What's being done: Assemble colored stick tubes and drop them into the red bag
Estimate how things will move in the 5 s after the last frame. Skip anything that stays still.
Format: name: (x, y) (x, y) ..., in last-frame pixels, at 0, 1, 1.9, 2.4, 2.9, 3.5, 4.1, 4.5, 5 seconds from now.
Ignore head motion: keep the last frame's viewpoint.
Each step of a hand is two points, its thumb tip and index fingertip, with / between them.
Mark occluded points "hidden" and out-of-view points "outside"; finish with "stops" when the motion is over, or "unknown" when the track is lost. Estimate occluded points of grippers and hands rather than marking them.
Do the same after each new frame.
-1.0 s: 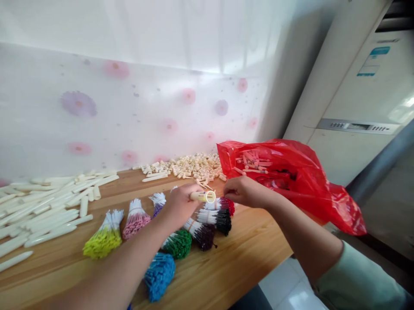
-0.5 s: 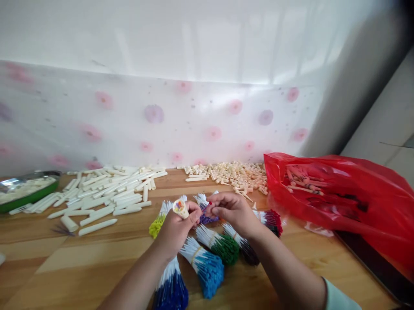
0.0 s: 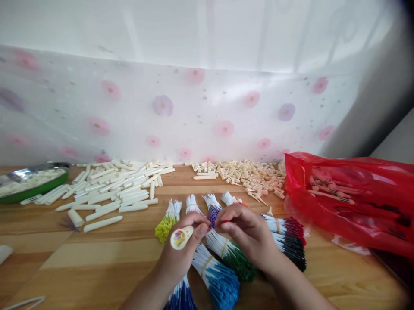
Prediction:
cream slotted pen tube: (182, 237) (202, 237) (207, 230) (206, 228) (201, 223) (237, 258) (294, 280) (294, 282) (285, 240)
red-tipped refill stick: (219, 224) (239, 248) (215, 230) (212, 230) (212, 224) hidden hidden hidden hidden
left hand: (206, 222)/(207, 230) (210, 229)/(208, 237) (211, 236)/(211, 223) (205, 232)/(202, 219) (204, 226)/(195, 214) (225, 247)/(233, 249) (279, 268)/(287, 253) (279, 272)/(287, 260) (276, 241)/(274, 249)
right hand: (225, 225)/(225, 225) (243, 268)/(249, 248) (231, 238)/(222, 234) (229, 232)/(225, 236) (224, 224)/(221, 231) (303, 234)/(296, 238) (291, 242)/(290, 236) (287, 240)/(287, 231) (358, 255)/(355, 263)

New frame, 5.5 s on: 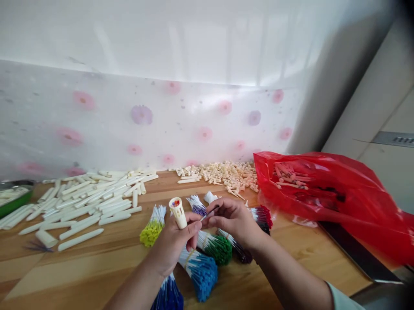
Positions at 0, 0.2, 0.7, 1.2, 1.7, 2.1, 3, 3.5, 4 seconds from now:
cream slotted pen tube: (179, 215) (172, 217) (176, 225) (182, 236) (186, 237) (187, 238) (189, 225) (186, 221) (200, 245)
black-tipped refill stick: (207, 215) (198, 215) (200, 222) (231, 244) (208, 234) (206, 234) (196, 225) (193, 220) hidden
left hand: (203, 221)/(205, 225) (193, 222)/(198, 219) (196, 230)/(203, 226) (193, 222)/(189, 232) (195, 224)/(192, 234) (196, 225)/(191, 235) (187, 230)/(186, 217) (184, 225)/(182, 216) (201, 233)/(199, 237)
right hand: (208, 223)/(207, 212) (200, 214)/(201, 208) (207, 212)/(208, 212) (240, 262)/(240, 248) (212, 245)/(214, 241) (209, 245)/(213, 241) (209, 223)/(206, 226) (206, 222)/(200, 223) (256, 228)/(254, 235)

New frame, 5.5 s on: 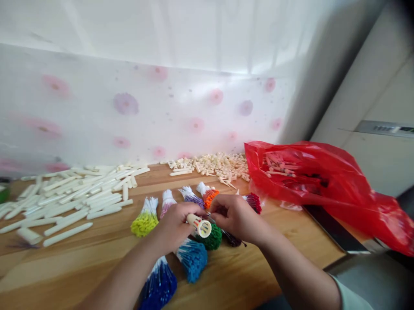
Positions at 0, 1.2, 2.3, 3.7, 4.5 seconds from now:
cream slotted pen tube: (198, 224) (170, 218) (181, 211) (196, 252) (200, 248)
dark brown-tipped refill stick: (211, 214) (210, 221) (187, 210) hidden hidden
left hand: (205, 220)/(207, 223) (181, 213)/(179, 217) (177, 213)/(178, 205) (186, 238)/(205, 229) (189, 245)/(203, 232)
right hand: (214, 217)/(213, 219) (213, 237)/(211, 220) (197, 209)/(195, 210) (214, 230)/(214, 232) (211, 227)/(211, 228)

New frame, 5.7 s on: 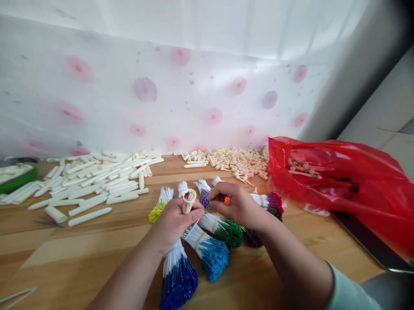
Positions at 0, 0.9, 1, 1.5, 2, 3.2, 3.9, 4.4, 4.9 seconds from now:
cream slotted pen tube: (188, 201) (184, 207) (189, 210) (192, 214) (197, 214) (197, 193) (206, 213) stops
green-tipped refill stick: (199, 219) (242, 200) (257, 207) (222, 213) (212, 211) (204, 191) hidden hidden hidden
left hand: (205, 210)/(203, 219) (198, 199)/(198, 205) (199, 200)/(199, 207) (202, 201)/(201, 211) (204, 205)/(202, 206) (198, 198)/(194, 199) (205, 224)/(199, 230) stops
right hand: (213, 204)/(208, 204) (255, 198)/(253, 194) (274, 210)/(273, 199) (232, 226)/(228, 215) (223, 216)/(214, 210) (238, 190)/(233, 191) (217, 241)/(222, 244) (219, 239)/(219, 241) (236, 233)/(235, 237)

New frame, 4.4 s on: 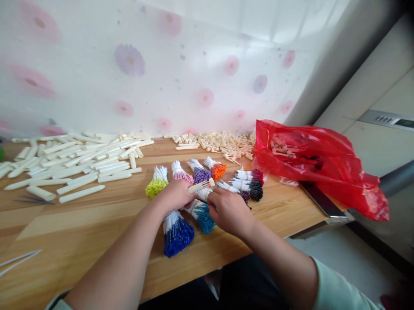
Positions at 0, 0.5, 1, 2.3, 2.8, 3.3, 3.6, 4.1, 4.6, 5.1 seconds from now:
cream slotted pen tube: (200, 186) (199, 187) (193, 180) (188, 187) (193, 180) (194, 174) (194, 173) (191, 172) (190, 166) (197, 176)
light blue-tipped refill stick: hidden (215, 203) (191, 196) hidden (215, 172) (201, 173) (200, 174) (198, 172) hidden hidden
left hand: (197, 195)/(192, 201) (198, 196)/(192, 201) (202, 185)/(195, 193) (196, 176)/(193, 185) (200, 180)/(194, 180) (193, 176)/(192, 172) (193, 174)/(189, 170) (191, 173)/(184, 169) (188, 165)/(189, 179) (207, 183)/(199, 188)
right hand: (210, 204)/(210, 206) (225, 198)/(224, 202) (209, 179)/(205, 184) unknown

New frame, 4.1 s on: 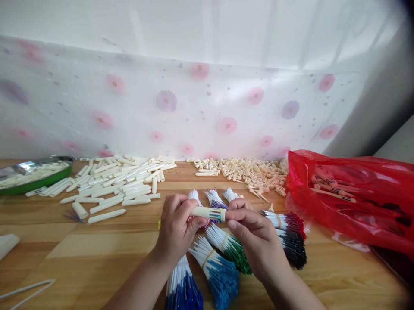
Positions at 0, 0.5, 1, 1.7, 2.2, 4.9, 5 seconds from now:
cream slotted pen tube: (207, 214) (207, 204) (214, 216) (221, 215) (224, 242) (211, 227) (212, 229)
left hand: (206, 217)/(200, 206) (204, 204)/(205, 218) (225, 229)/(216, 232) (225, 228)/(224, 225) (231, 270)/(227, 263) (219, 228)/(216, 223) (219, 227)/(216, 223)
right hand: (230, 217)/(225, 215) (182, 302)/(191, 293) (199, 279)/(200, 277) (203, 289)/(206, 285) (244, 264)/(240, 273) unknown

